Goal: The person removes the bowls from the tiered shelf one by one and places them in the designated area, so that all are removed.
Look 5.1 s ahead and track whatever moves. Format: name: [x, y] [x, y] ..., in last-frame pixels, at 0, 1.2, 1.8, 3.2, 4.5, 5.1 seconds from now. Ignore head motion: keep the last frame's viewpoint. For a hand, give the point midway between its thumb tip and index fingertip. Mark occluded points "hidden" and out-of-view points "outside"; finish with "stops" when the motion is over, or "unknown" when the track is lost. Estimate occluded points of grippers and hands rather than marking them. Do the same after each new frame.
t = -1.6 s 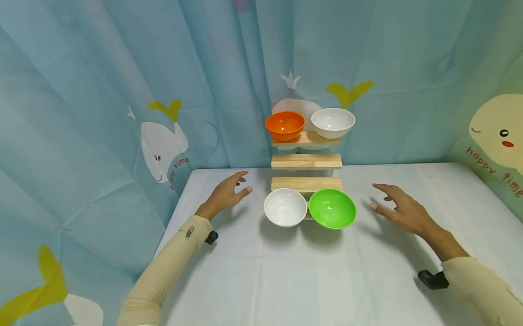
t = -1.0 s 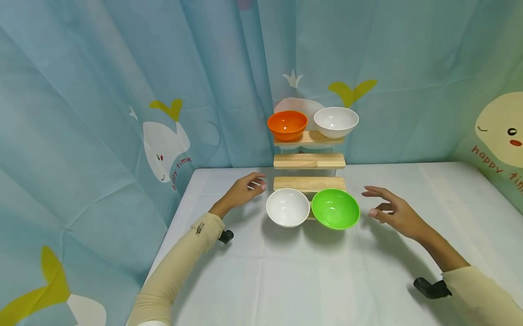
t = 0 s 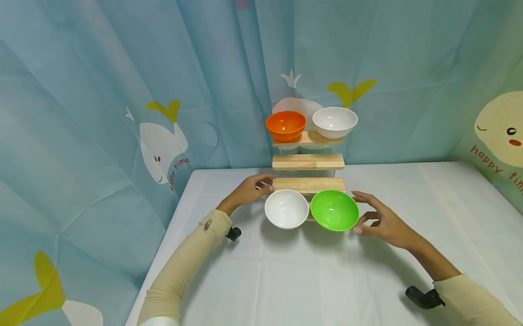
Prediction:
green plastic bowl: [334, 210] [335, 210] [335, 211] [335, 212] [345, 218] [343, 237]
right hand: [363, 211] [352, 211] [350, 211] [351, 211] [361, 218] [361, 235]

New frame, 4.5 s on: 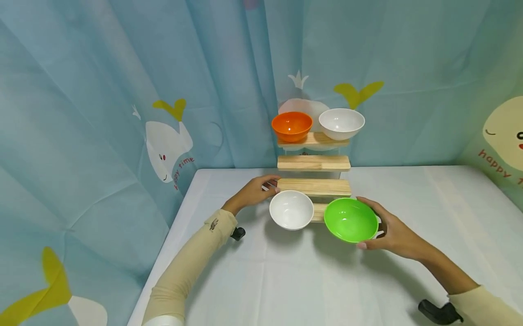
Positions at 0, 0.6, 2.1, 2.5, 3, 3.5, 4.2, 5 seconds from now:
green plastic bowl: [351, 220] [349, 240] [303, 266] [292, 267] [282, 268] [274, 267] [263, 265] [258, 265]
right hand: [367, 221] [366, 237] [320, 261] [310, 263] [299, 264] [291, 262] [280, 261] [275, 261]

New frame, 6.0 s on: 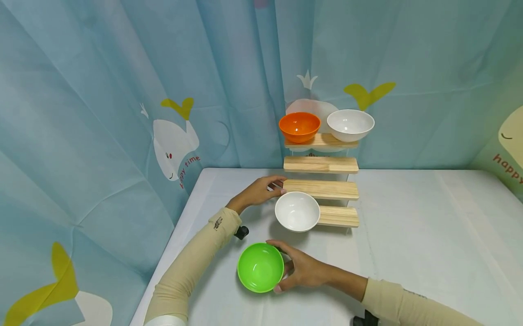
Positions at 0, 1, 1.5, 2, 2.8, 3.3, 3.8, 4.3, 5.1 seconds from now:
right hand: [281, 263] [280, 263] [288, 262] [310, 271] [343, 253] [350, 233] [341, 213] [329, 212] [317, 212]

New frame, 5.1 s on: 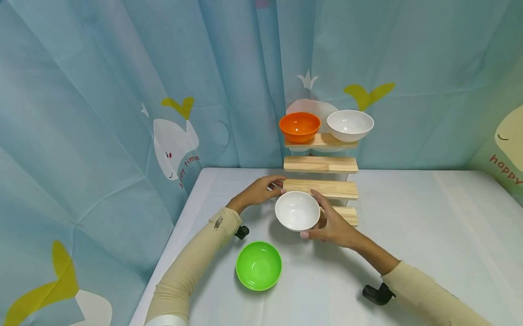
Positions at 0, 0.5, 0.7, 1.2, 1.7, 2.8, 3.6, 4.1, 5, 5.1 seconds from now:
white bowl: [297, 211] [297, 211] [297, 211] [298, 212] [304, 213] [308, 226] [312, 237] [314, 243] [310, 254] [309, 256]
right hand: [317, 211] [312, 210] [312, 210] [312, 211] [317, 213] [324, 225] [327, 236] [330, 241] [327, 252] [326, 253]

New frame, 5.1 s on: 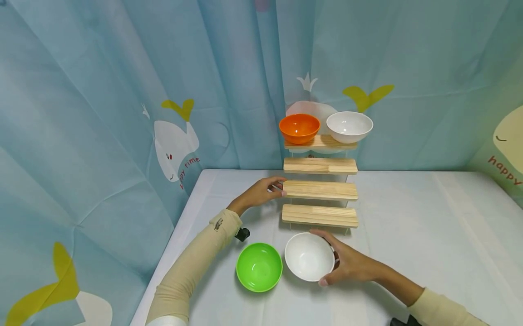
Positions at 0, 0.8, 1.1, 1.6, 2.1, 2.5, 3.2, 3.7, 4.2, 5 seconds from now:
right hand: [326, 253] [324, 258] [325, 259] [325, 261] [325, 261] [329, 259] [347, 224] [372, 184] [387, 138] [376, 120]

